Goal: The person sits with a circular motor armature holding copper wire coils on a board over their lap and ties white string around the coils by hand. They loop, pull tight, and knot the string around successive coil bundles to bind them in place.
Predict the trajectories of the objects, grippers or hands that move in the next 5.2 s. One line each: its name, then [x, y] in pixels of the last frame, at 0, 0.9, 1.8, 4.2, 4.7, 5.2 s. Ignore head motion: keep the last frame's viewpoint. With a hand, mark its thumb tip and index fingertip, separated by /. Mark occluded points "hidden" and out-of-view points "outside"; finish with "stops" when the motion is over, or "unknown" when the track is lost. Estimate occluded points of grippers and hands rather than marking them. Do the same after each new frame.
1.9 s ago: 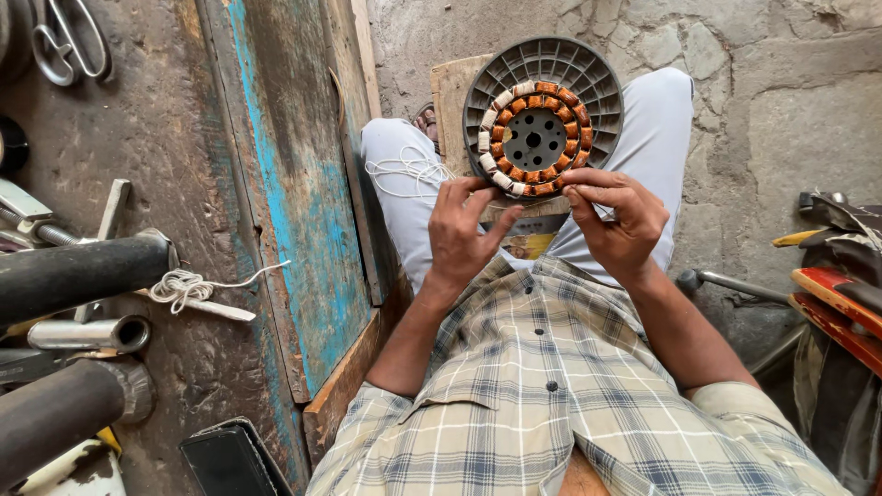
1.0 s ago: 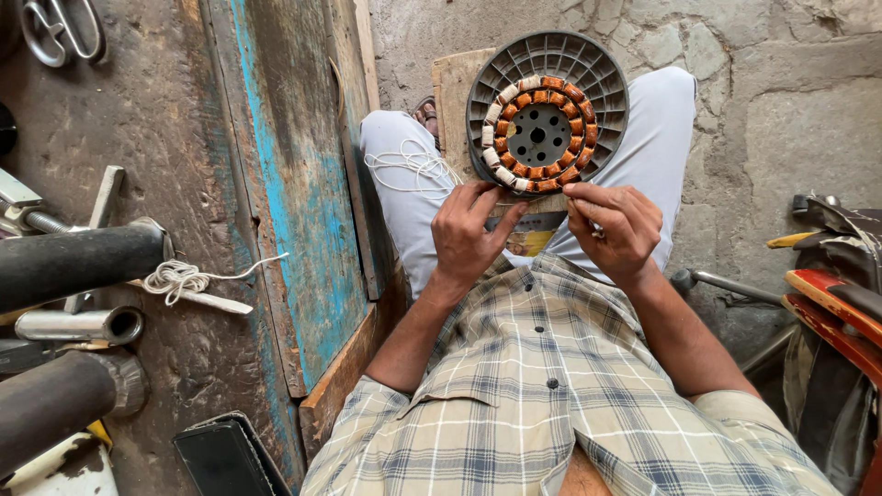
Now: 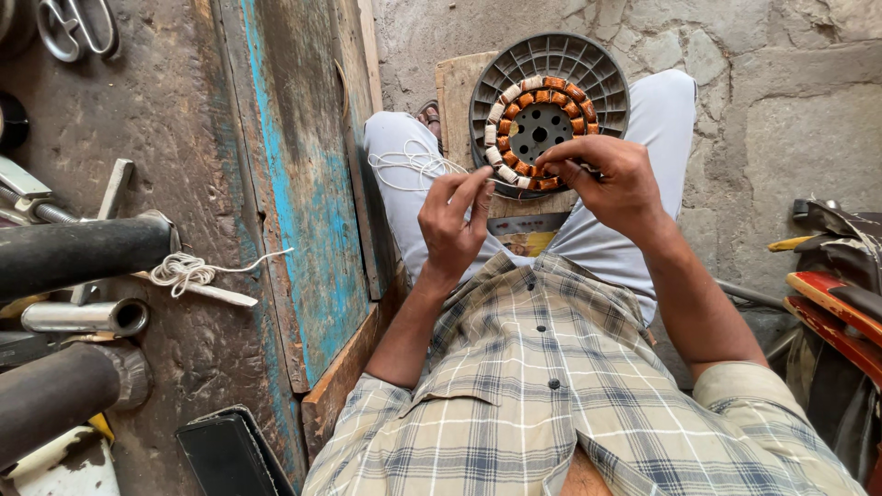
long white string: [418, 167] [473, 191] [527, 200] [607, 202] [519, 198] [568, 186]
left hand: [494, 186]/[489, 172] [537, 243]/[530, 228] [526, 226]/[540, 229] [521, 222]/[533, 223] [506, 213]/[524, 217] [510, 191]/[517, 177]
right hand: [553, 163]/[548, 157] [531, 288]/[530, 273] [821, 139]/[829, 140] unknown

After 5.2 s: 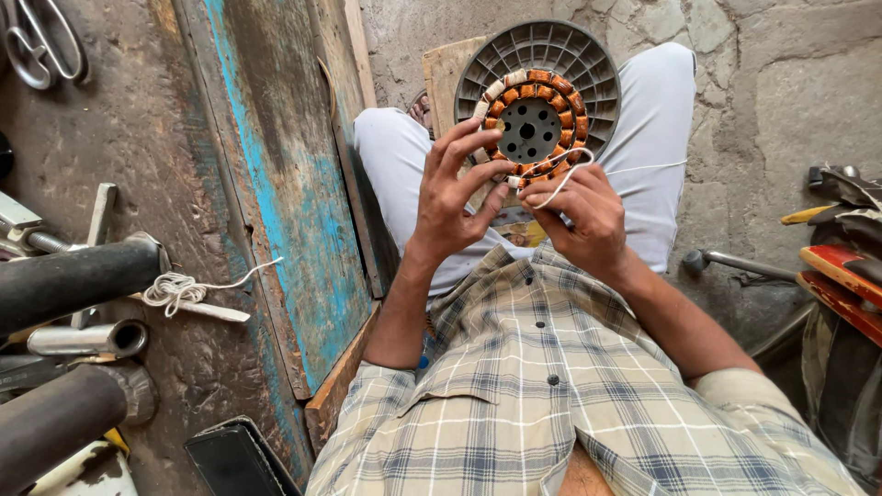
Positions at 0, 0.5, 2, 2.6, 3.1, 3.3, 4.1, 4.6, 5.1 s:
long white string: [562, 172] [571, 131] [546, 114] [579, 130] [610, 149] [595, 161] [529, 215] [540, 218] [522, 210]
left hand: [504, 181]/[510, 166] [524, 192]/[515, 173] [529, 193]/[531, 176] [535, 196]/[529, 179] [530, 189]/[527, 174] [530, 192]/[526, 176] [525, 191]/[520, 173] [523, 186]/[529, 179] [528, 191]/[523, 174]
right hand: [527, 199]/[537, 200] [536, 161]/[546, 159] [536, 149]/[546, 148] [602, 208]/[589, 201] [670, 144]/[696, 105] [554, 225]/[560, 197] [560, 239]/[551, 271] [562, 220]/[549, 255] [549, 234]/[538, 266]

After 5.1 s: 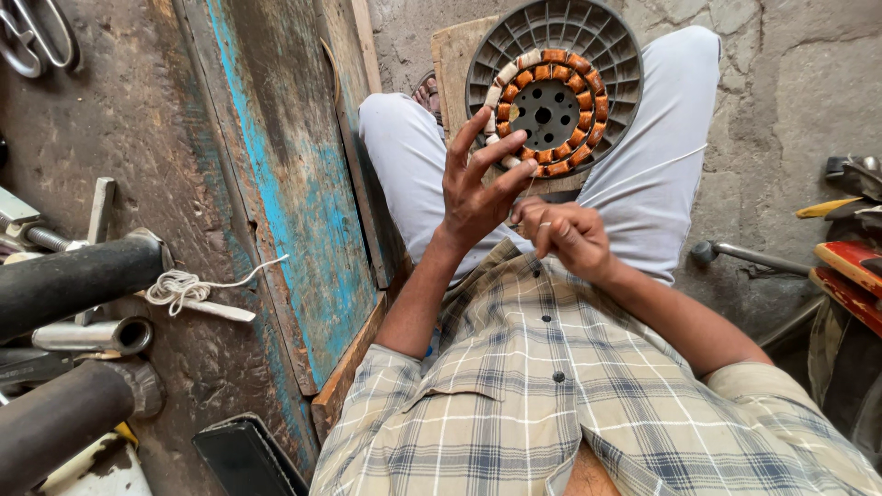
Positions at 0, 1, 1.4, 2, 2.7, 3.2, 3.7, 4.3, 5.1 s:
long white string: [532, 200] [528, 187] [525, 186] [518, 191] [517, 193] [519, 189] [573, 203] [550, 199] [510, 141]
left hand: [537, 180]/[534, 162] [487, 156]/[443, 80] [535, 25]/outside [547, 20]/outside [453, 197]/[410, 149] [427, 166]/[434, 149] [555, 227]/[554, 199] [510, 242]/[506, 233] [362, 156]/[373, 153]
right hand: [559, 225]/[546, 257] [565, 210]/[557, 242] [558, 212]/[549, 242] [548, 216]/[541, 246] [521, 231]/[523, 249] [518, 236]/[524, 248] [604, 212]/[608, 199] [657, 140]/[671, 128] [662, 130]/[671, 120]

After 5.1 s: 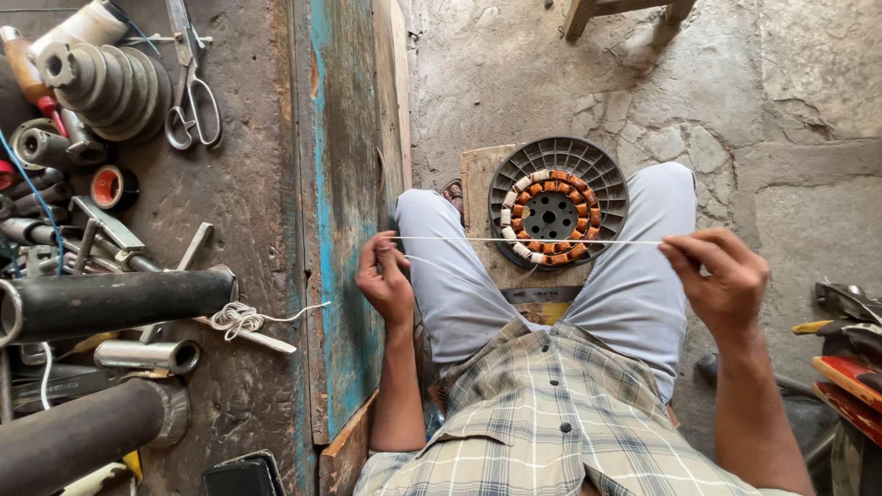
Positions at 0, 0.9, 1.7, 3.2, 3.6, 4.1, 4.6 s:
long white string: [524, 240] [526, 245] [515, 242] [457, 240] [442, 236] stops
left hand: [395, 240]/[405, 239] [547, 301]/[543, 273] [408, 233]/[412, 237] [437, 238]/[421, 221] [539, 291]/[540, 275] [532, 286]/[534, 280] [578, 346]/[576, 331]
right hand: [653, 241]/[659, 234] [553, 284]/[558, 273] [615, 251]/[621, 243] [570, 281]/[573, 271] [569, 295]/[569, 282] [565, 300]/[553, 271] [609, 278]/[592, 276]

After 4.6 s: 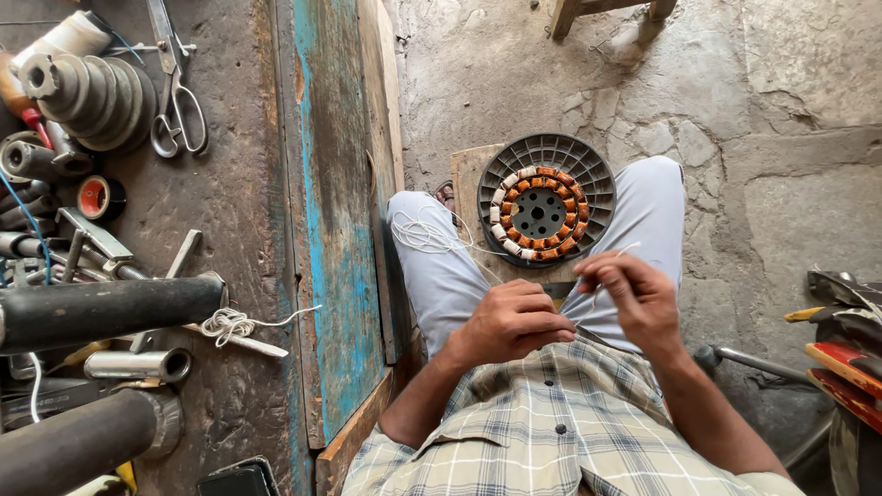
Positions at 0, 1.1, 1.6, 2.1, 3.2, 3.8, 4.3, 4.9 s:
left hand: [573, 342]/[570, 327] [532, 297]/[530, 291] [532, 297]/[525, 290] [535, 284]/[526, 276] [531, 293]/[534, 294] [522, 281]/[520, 276] [537, 284]/[518, 281] [523, 271]/[515, 272]
right hand: [601, 273]/[585, 272] [565, 289]/[563, 276] [599, 259]/[601, 237] [561, 277]/[560, 265] [583, 295]/[598, 289] [584, 276]/[597, 274] [574, 266]/[591, 273] [561, 251]/[568, 247]

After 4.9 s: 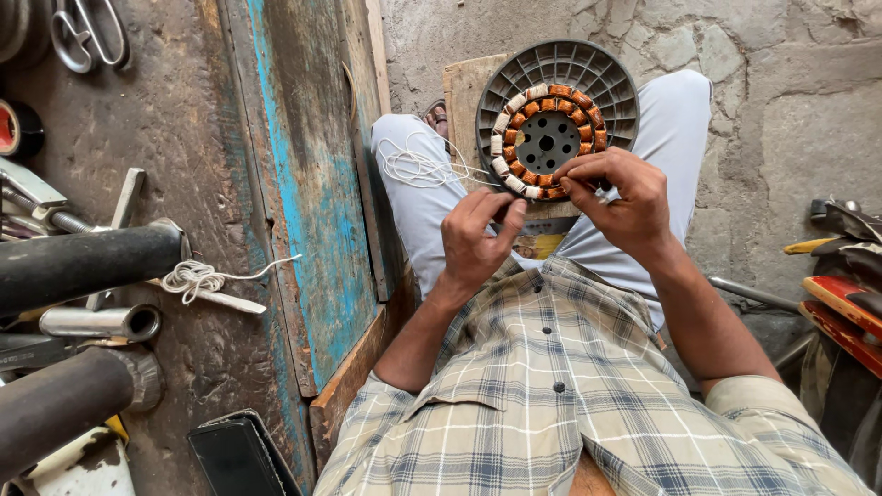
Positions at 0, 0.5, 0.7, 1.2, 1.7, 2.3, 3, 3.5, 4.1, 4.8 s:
left hand: [521, 204]/[512, 204] [546, 209]/[535, 210] [541, 209]/[536, 214] [518, 208]/[512, 212] [553, 232]/[551, 233] [544, 215]/[540, 210] [502, 201]/[503, 202] [534, 208]/[517, 192] [550, 209]/[534, 204] [538, 221]/[535, 226]
right hand: [564, 182]/[573, 177] [566, 172]/[570, 162] [570, 169]/[576, 163] [563, 175]/[560, 165] [564, 172]/[571, 165] [566, 175]/[574, 169] [560, 175]/[561, 167] [551, 168]/[548, 158] stops

